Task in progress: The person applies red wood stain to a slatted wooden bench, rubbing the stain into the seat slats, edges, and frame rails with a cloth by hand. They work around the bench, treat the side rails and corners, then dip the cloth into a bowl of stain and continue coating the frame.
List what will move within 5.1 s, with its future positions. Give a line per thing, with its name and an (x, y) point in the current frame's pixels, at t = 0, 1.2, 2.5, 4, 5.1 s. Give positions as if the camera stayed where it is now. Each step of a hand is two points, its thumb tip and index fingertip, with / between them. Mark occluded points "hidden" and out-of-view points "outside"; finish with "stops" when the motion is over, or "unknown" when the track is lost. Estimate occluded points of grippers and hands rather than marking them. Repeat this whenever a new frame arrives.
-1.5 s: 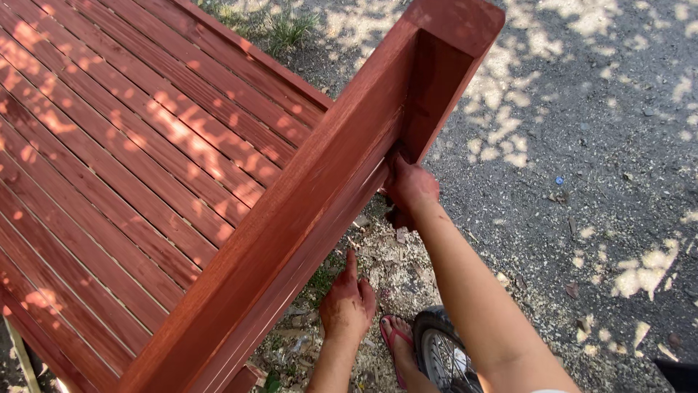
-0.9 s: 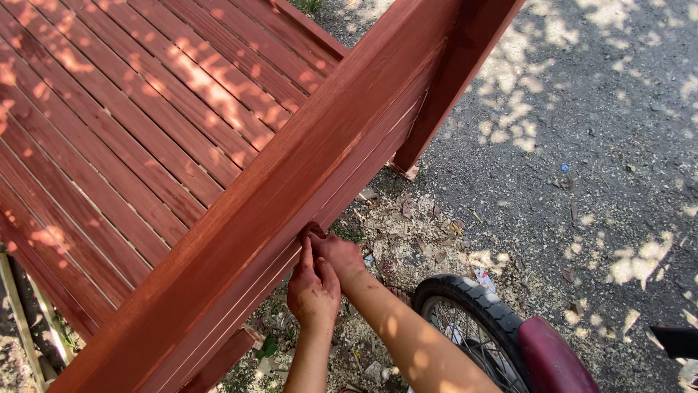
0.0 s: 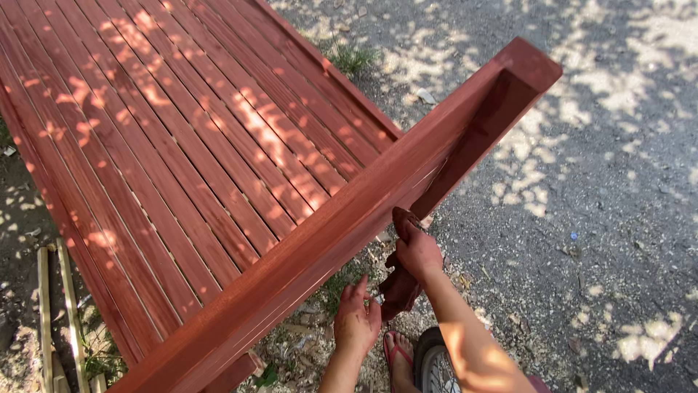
red-stained cloth: (401, 267) (548, 57) outside outside outside
left hand: (376, 301)/(363, 272) (495, 71)/(469, 18) outside outside outside
right hand: (401, 242)/(402, 227) outside/(657, 14) outside outside outside

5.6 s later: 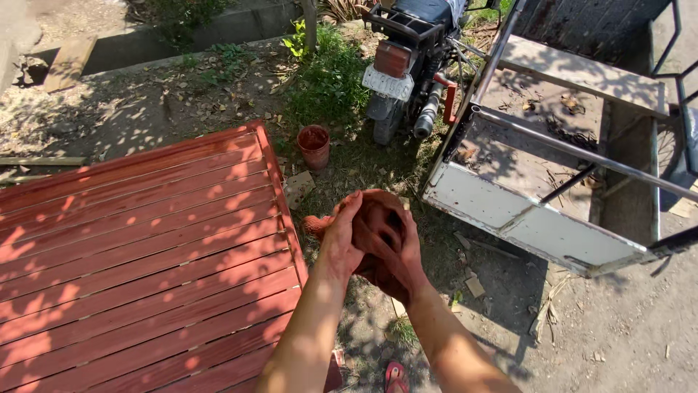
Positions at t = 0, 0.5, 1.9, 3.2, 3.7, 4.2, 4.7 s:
red-stained cloth: (376, 235) (333, 174) (317, 126) (305, 136) (267, 107) (182, 111) (157, 178)
small red stain bucket: (314, 146) (314, 146) (314, 146) (310, 134) (252, 65) (171, 71) (135, 146)
left hand: (355, 194)/(358, 195) (308, 167)/(317, 166) (308, 137)/(308, 143) (304, 151)/(297, 153) (241, 88)/(231, 83) (167, 96)/(157, 106) (161, 162)/(161, 182)
right hand: (392, 220)/(381, 204) (352, 127)/(331, 136) (314, 106)/(316, 108) (313, 126)/(312, 126) (259, 102)/(256, 102) (179, 114)/(169, 123) (164, 169)/(157, 179)

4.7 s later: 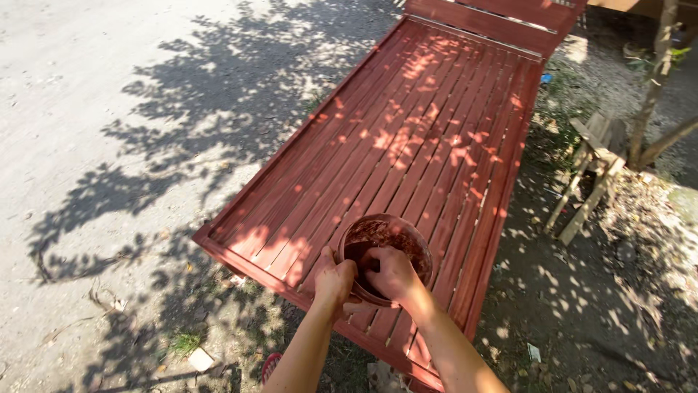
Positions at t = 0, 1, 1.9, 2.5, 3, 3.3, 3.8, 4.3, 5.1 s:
red-stained cloth: (362, 262) (110, 188) (129, 73) (195, 18) outside outside outside outside outside
small red stain bucket: (385, 259) (109, 175) (137, 68) (205, 21) outside outside outside outside outside
left hand: (352, 266)/(342, 256) (86, 185)/(77, 187) (116, 73)/(115, 71) (187, 23)/(188, 23) outside outside outside outside outside
right hand: (367, 273)/(364, 262) (126, 176)/(118, 166) (141, 75)/(146, 70) (205, 20)/(205, 16) outside outside outside outside outside

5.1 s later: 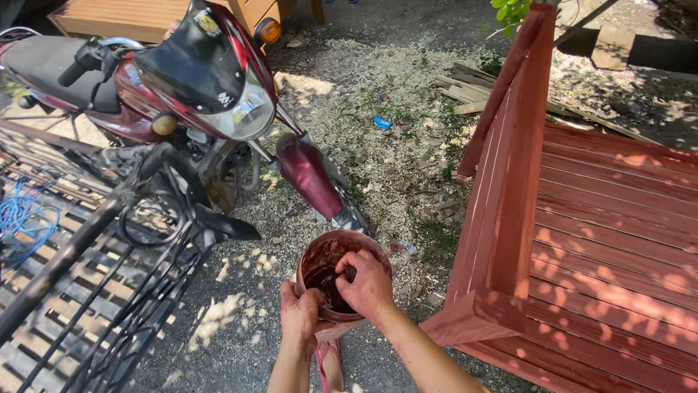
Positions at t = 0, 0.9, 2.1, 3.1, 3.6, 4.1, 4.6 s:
red-stained cloth: (330, 289) (403, 249) (418, 287) (406, 261) (408, 231) (413, 226) (412, 233)
small red stain bucket: (342, 278) (413, 248) (418, 270) (406, 272) (412, 239) (411, 221) (411, 221)
left hand: (318, 293)/(307, 286) (392, 242)/(397, 232) (412, 291)/(427, 267) (402, 265)/(403, 258) (417, 244)/(406, 225) (419, 224)/(411, 217) (409, 216)/(408, 224)
right hand: (340, 280)/(343, 271) (411, 251)/(419, 243) (428, 297)/(429, 289) (424, 293)/(422, 294) (420, 256)/(419, 255) (431, 218)/(419, 221) (420, 221)/(419, 224)

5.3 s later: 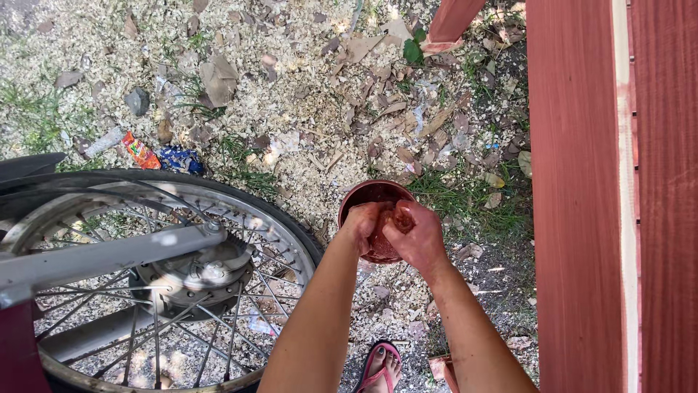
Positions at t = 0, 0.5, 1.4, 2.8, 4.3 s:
red-stained cloth: (387, 227) (382, 221) (388, 232) outside hidden
left hand: (390, 202)/(396, 211) (394, 212)/(381, 204) (390, 210)/(409, 215) outside/(539, 277) unknown
right hand: (387, 223)/(393, 217) (408, 192)/(403, 201) (388, 224)/(395, 221) outside/(597, 378) outside

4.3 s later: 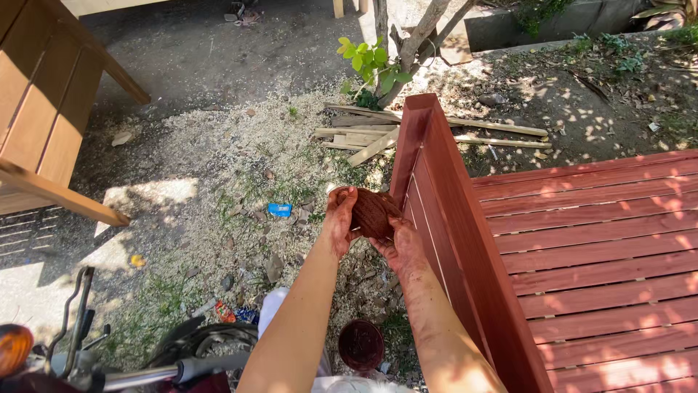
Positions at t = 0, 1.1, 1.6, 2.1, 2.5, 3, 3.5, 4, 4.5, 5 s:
red-stained cloth: (372, 213) (320, 107) (349, 90) (338, 104) (351, 121) (374, 197) (393, 294) (403, 295) (395, 224) (407, 324)
left hand: (354, 189)/(350, 191) (317, 104)/(321, 97) (348, 74)/(355, 80) (369, 90)/(375, 89) (379, 100)/(384, 105) (365, 186)/(401, 222) (378, 293)/(394, 288) (378, 298)/(393, 293) (377, 237)/(383, 236) (385, 336)/(404, 332)
right hand: (393, 219)/(390, 215) (317, 93)/(320, 76) (359, 73)/(376, 57) (359, 78)/(369, 48) (350, 118)/(358, 123) (371, 170)/(401, 170) (411, 292)/(423, 308) (414, 290)/(422, 301) (401, 221)/(414, 222) (423, 326)/(430, 332)

